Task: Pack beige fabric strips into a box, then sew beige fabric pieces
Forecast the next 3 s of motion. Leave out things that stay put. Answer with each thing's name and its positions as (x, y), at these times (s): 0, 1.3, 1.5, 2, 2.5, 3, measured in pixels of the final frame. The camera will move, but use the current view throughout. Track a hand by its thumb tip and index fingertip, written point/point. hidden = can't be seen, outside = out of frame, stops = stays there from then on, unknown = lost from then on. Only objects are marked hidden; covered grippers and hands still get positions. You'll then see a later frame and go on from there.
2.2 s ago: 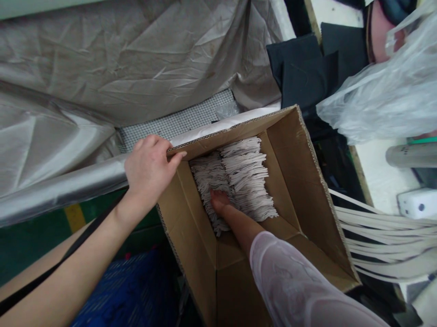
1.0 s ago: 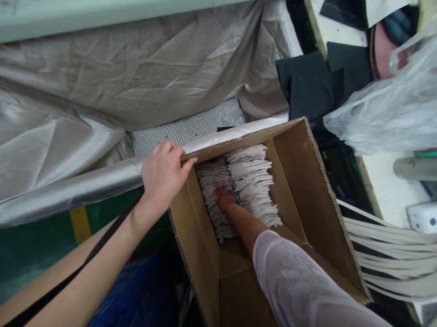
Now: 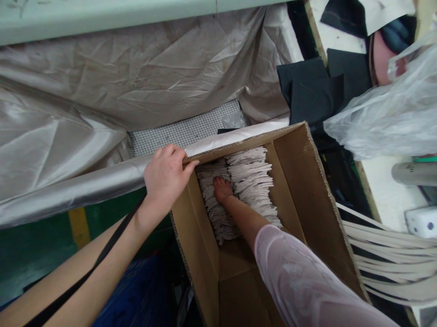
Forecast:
right hand: (217, 188)/(213, 180) (214, 182)/(211, 178) (215, 187)/(212, 179) (211, 182)/(210, 170) (211, 176)/(208, 172) (212, 183)/(211, 176)

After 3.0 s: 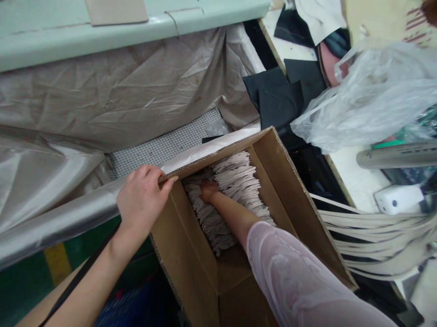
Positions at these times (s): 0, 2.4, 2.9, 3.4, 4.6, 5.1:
open cardboard box: (246, 243) (237, 218) stops
bundle of beige fabric strips: (238, 183) (239, 173) (238, 173) (238, 174) (240, 175) (242, 174)
left hand: (173, 177)/(165, 179) (232, 191)/(230, 182) (233, 188)/(228, 176) (231, 184)/(226, 173) (232, 171)/(229, 160) (240, 170)/(232, 166)
right hand: (201, 195)/(200, 187) (243, 178)/(246, 180) (237, 178)/(247, 181) (239, 180)/(248, 182) (238, 173)/(249, 180) unknown

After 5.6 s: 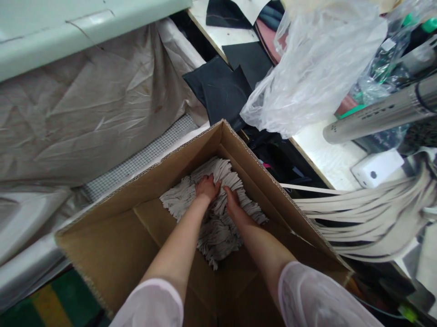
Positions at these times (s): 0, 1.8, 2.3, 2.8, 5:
open cardboard box: (205, 236) (216, 258) (203, 260) (192, 284) (199, 273)
bundle of beige fabric strips: (221, 183) (180, 202) (173, 201) (172, 205) (178, 207)
left hand: (219, 181)/(212, 175) (169, 172)/(155, 162) (168, 168)/(154, 165) (167, 169)/(152, 167) (174, 168)/(150, 168)
right hand: (224, 188)/(226, 189) (178, 210)/(184, 207) (174, 205)/(178, 202) (176, 215)/(180, 205) (260, 229)/(259, 222)

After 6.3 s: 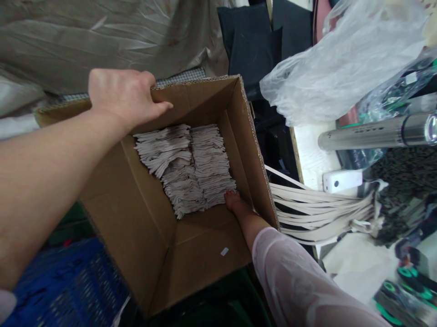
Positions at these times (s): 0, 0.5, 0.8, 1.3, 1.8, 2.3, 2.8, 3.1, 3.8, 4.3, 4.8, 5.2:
left hand: (174, 104)/(146, 93) (173, 104)/(148, 94) (174, 104)/(148, 94) (174, 105)/(148, 94) (173, 104)/(149, 94) (173, 105)/(149, 95) (172, 104)/(149, 95) (172, 104)/(149, 95) (170, 103)/(157, 90) (168, 101)/(154, 95) stops
right hand: (228, 200)/(224, 198) (225, 198)/(218, 190) (222, 196)/(217, 188) (219, 191)/(216, 190) (218, 191)/(215, 189) (216, 185)/(212, 178) (211, 184)/(208, 176) (210, 184)/(208, 176) (209, 180)/(207, 175) (211, 183)/(207, 175) (207, 182)/(205, 174) (207, 178)/(205, 165)

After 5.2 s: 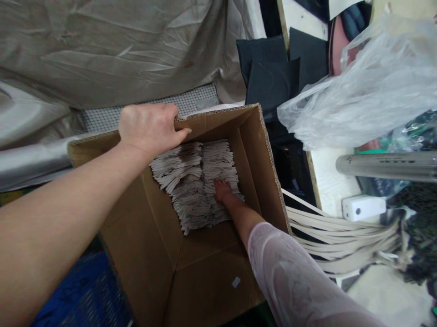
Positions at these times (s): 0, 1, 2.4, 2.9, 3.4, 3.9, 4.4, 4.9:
open cardboard box: (190, 212) (188, 209) (186, 206) (186, 206) (186, 205) (186, 203) (186, 202) (186, 197)
right hand: (216, 193)/(214, 180) (214, 192)/(212, 180) (210, 180)/(212, 171) (210, 180)/(212, 170) (208, 175)/(210, 160) (211, 169)/(210, 162) (209, 171)/(210, 161) (205, 164)/(210, 147)

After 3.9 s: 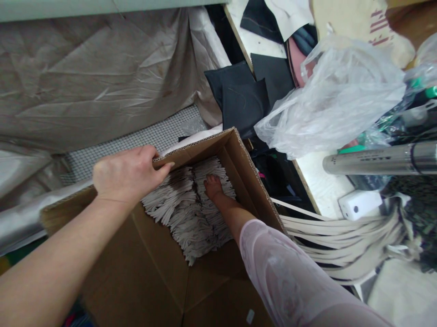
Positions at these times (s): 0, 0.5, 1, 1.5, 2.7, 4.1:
open cardboard box: (182, 243) (181, 242) (180, 237) (180, 233) (180, 220) (188, 242)
right hand: (206, 190)/(205, 183) (205, 193)/(204, 181) (200, 186)/(202, 168) (203, 184)/(205, 168) (207, 181)/(207, 175) (211, 190)/(210, 181)

